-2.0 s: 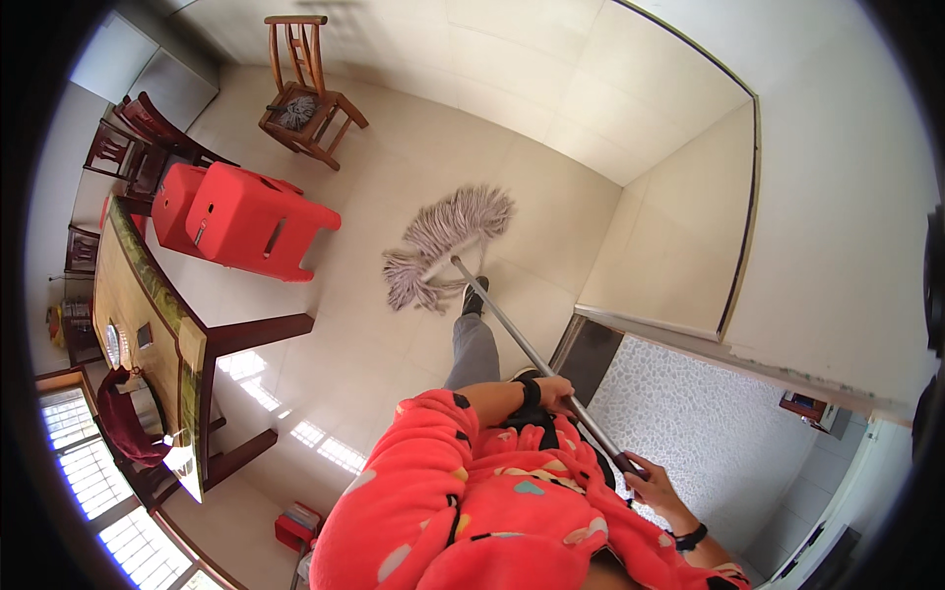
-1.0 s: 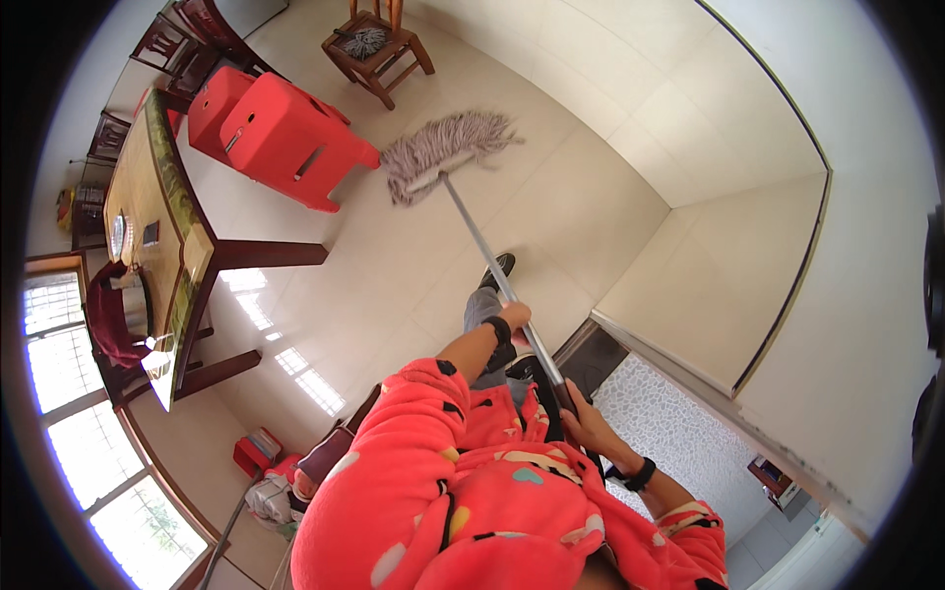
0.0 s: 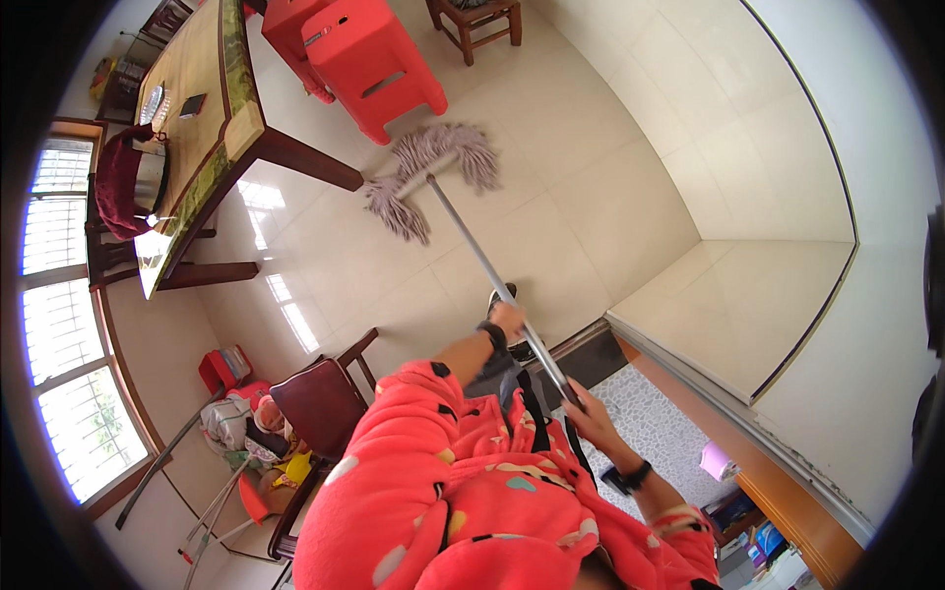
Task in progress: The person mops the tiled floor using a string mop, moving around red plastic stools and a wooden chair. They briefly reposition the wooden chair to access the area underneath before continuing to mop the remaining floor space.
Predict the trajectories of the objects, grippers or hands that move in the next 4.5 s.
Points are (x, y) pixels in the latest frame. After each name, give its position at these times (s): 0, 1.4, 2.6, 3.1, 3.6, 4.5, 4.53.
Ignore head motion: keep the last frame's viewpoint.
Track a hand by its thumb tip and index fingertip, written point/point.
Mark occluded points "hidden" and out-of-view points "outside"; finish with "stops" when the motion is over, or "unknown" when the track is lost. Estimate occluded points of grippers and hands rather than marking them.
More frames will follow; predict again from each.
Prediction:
string mop with metal handle: (459, 224) (511, 352) (466, 234) (574, 400) (569, 432) (362, 330) (364, 329)
left hand: (524, 311)/(520, 321) (585, 422)/(583, 426) (510, 290)/(512, 300) (611, 469)/(605, 454) (648, 476)/(646, 466) (432, 339)/(438, 346) (438, 338)/(441, 347)
right hand: (567, 406)/(568, 383) (649, 518)/(649, 499) (586, 413)/(581, 396) (660, 567)/(667, 543) (713, 583)/(721, 553) (486, 410)/(478, 385) (498, 414)/(490, 389)

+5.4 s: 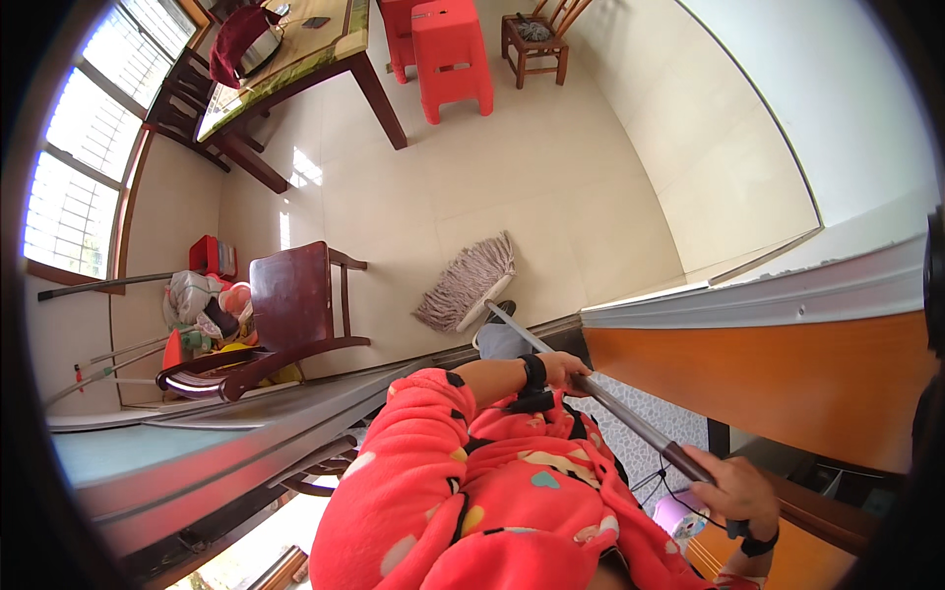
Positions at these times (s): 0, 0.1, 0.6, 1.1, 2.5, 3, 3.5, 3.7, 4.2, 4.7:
string mop with metal handle: (524, 333) (530, 334) (461, 187) (446, 198) (426, 189) (414, 161) (371, 229) (390, 260) (448, 293) (435, 165)
left hand: (587, 376)/(589, 379) (604, 368)/(603, 376) (532, 244)/(531, 248) (461, 271)/(471, 282) (433, 429)/(437, 408) (420, 238)/(424, 240) (419, 322)/(433, 314) (433, 376)/(448, 367) (420, 517)/(448, 493) (426, 365)/(445, 352)
right hand: (698, 491)/(697, 451) (724, 496)/(719, 454) (609, 371)/(606, 329) (512, 313)/(506, 316) (434, 278)/(434, 281) (432, 209)/(436, 218) (402, 279)/(408, 283) (418, 311)/(424, 313) (460, 357)/(466, 355) (447, 241)/(446, 254)

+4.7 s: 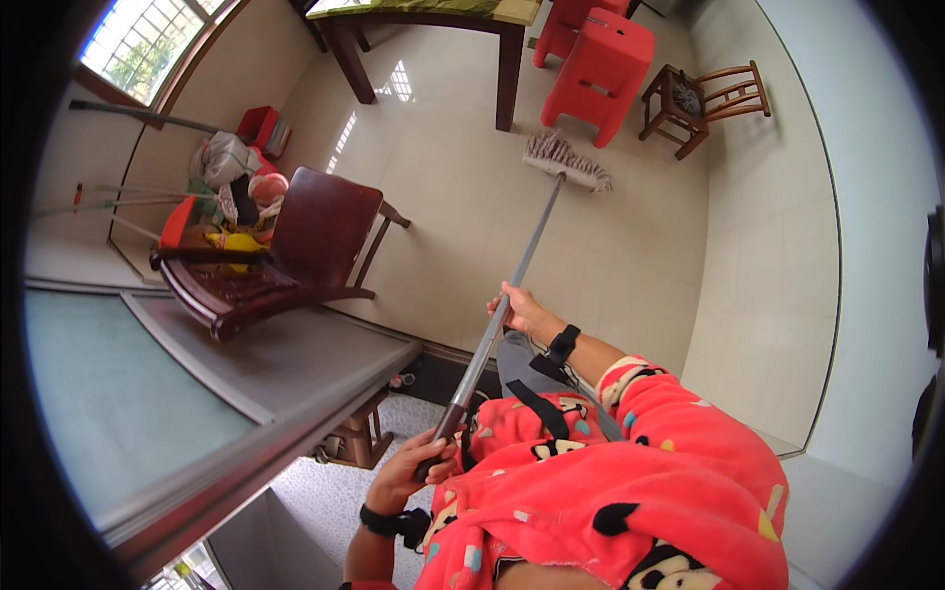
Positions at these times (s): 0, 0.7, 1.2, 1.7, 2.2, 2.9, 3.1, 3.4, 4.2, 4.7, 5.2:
string mop with metal handle: (542, 223) (545, 160) (525, 222) (497, 291) (539, 180) (503, 226) (484, 278) (487, 315) (654, 208) (644, 256) (568, 324)
left hand: (441, 442)/(460, 431) (514, 280)/(528, 300) (465, 374)/(479, 393) (406, 474)/(423, 490) (488, 306)/(504, 327) (456, 374)/(473, 391) (422, 450)/(437, 465) (398, 505)/(399, 514) (611, 279)/(599, 286) (560, 343)/(551, 352) (408, 444)/(405, 438)
right hand: (505, 283)/(498, 296) (531, 226)/(523, 239) (494, 290)/(489, 302) (447, 377)/(444, 397) (515, 248)/(508, 263) (470, 295)/(472, 306) (443, 350)/(445, 360) (422, 394)/(426, 398) (619, 245)/(616, 250) (583, 302)/(581, 305) (488, 357)/(485, 362)

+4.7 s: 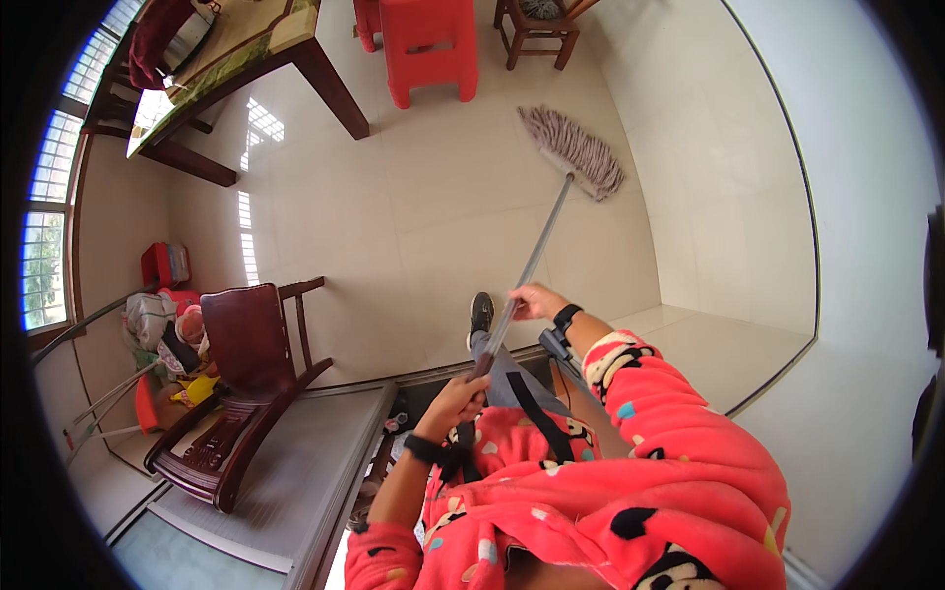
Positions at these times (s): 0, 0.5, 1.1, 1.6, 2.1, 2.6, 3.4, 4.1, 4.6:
string mop with metal handle: (549, 221) (497, 339) (569, 264) (600, 296) (500, 362) (568, 295) (539, 311) (409, 445) (312, 346)
left hand: (488, 379)/(485, 391) (398, 532)/(395, 525) (442, 382)/(438, 373) (501, 410)/(493, 401) (383, 540)/(370, 529) (437, 419)/(430, 406) (433, 465)/(420, 457) outside (414, 567)/(410, 555)
right hand: (510, 294)/(509, 298) (444, 392)/(443, 398) (516, 298)/(512, 303) (553, 328)/(549, 331) (432, 393)/(430, 397) (508, 322)/(502, 327) (487, 346)/(485, 351) (417, 473)/(423, 476) (351, 413)/(355, 413)

